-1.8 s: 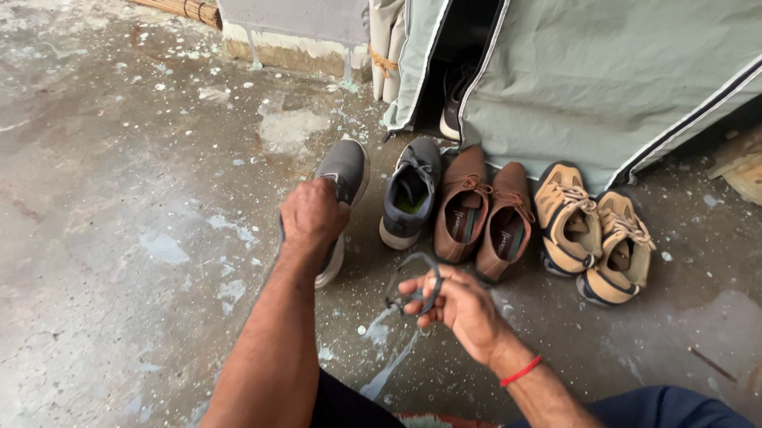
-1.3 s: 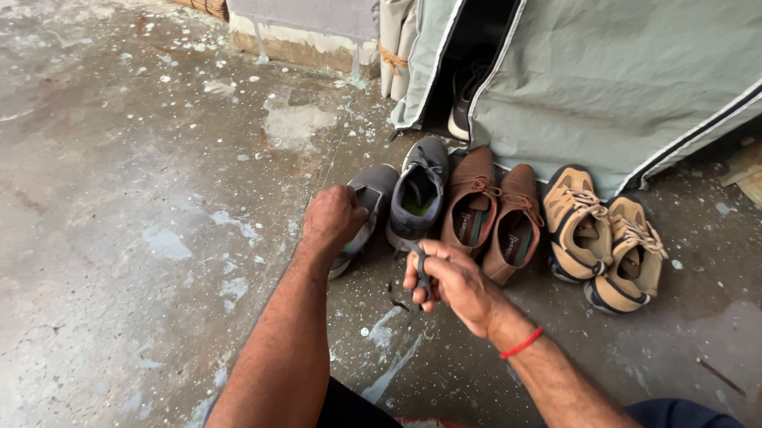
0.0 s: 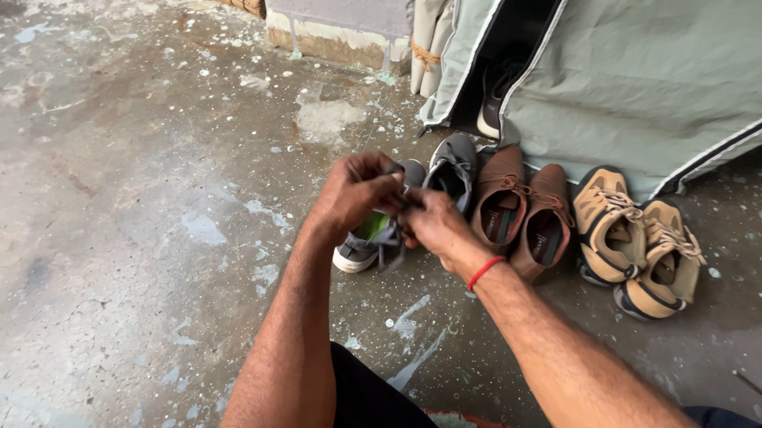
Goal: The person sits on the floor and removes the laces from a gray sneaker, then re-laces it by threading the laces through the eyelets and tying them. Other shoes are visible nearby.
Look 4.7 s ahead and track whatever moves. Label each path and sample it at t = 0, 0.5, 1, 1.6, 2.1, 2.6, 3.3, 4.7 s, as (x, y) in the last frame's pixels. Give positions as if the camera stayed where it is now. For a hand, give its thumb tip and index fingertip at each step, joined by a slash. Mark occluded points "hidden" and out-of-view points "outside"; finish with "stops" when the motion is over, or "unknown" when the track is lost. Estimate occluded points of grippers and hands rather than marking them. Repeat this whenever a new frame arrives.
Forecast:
gray sneaker with white sole: (376, 222) (377, 216) (389, 199) (389, 197) (388, 191) (386, 185) (388, 193) (388, 193)
gray sneaker with white sole: (450, 176) (450, 176) (450, 176) (450, 176) (440, 179) (429, 221) (430, 251) (434, 298)
dark gray shoelace: (394, 220) (395, 150) (381, 201) (379, 195) (378, 179) stops
dark gray shoelace: (454, 158) (454, 158) (454, 158) (454, 158) (454, 158) (438, 202) (437, 235) (433, 287)
left hand: (399, 175)/(400, 180) (368, 242)/(364, 235) (365, 218)/(359, 208) (371, 215)/(368, 189) (379, 228)/(380, 226) (370, 214)/(373, 214) (409, 237)/(407, 238) (405, 261)/(410, 261)
right hand: (404, 212)/(395, 208) (400, 160)/(394, 163) (390, 204)/(387, 191) (396, 234)/(401, 226) (428, 224)/(442, 196) (416, 272)/(419, 255) (432, 262)/(455, 263) (429, 325)/(444, 319)

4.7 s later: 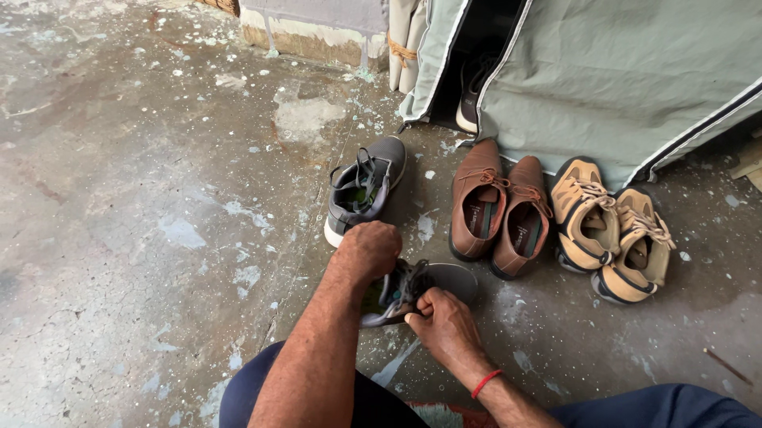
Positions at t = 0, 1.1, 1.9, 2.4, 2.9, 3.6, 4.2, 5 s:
gray sneaker with white sole: (413, 290) (415, 295) (415, 299) (420, 292) (421, 291) (425, 293) (428, 305) (429, 295)
dark gray shoelace: (413, 279) (425, 271) (426, 273) (433, 269) (417, 279) (414, 274) (430, 274) (430, 278)
left hand: (384, 255)/(390, 255) (408, 274)/(405, 258) (428, 248)/(430, 246) (421, 228)/(422, 224) (403, 188)/(402, 181) (408, 255)/(412, 248) (402, 248)/(406, 244) (406, 254)/(408, 248)
right hand: (410, 317)/(424, 311) (462, 264)/(459, 267) (431, 289)/(435, 293) (458, 253)/(453, 264) (462, 257)/(456, 262) (419, 268)/(417, 274) (471, 285)/(461, 288) (463, 286)/(448, 293)

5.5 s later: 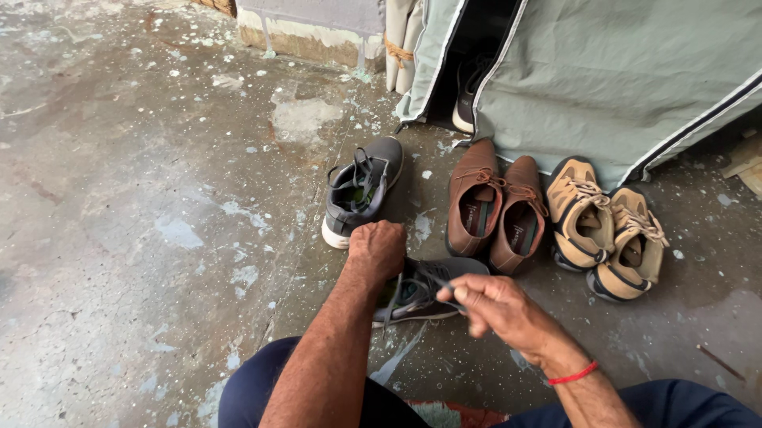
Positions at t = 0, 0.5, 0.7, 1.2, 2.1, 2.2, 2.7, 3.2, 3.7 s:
dark gray shoelace: (427, 281) (423, 288) (416, 288) (411, 284) (406, 287) (406, 284) (413, 300) stops
left hand: (392, 249)/(392, 246) (389, 253)/(394, 245) (390, 253)/(400, 248) (395, 245)/(398, 242) (401, 254)/(406, 250) (402, 245)/(406, 246) (399, 267)/(399, 262) (399, 294)/(397, 287) (400, 296)/(407, 283)
right hand: (459, 293)/(444, 305) (453, 303)/(442, 314) (446, 313)/(445, 324) (448, 338)/(450, 350) (410, 290)/(417, 295) (414, 289)/(418, 287) (436, 319)/(427, 321) (428, 281)/(424, 276) (425, 276)/(422, 273)

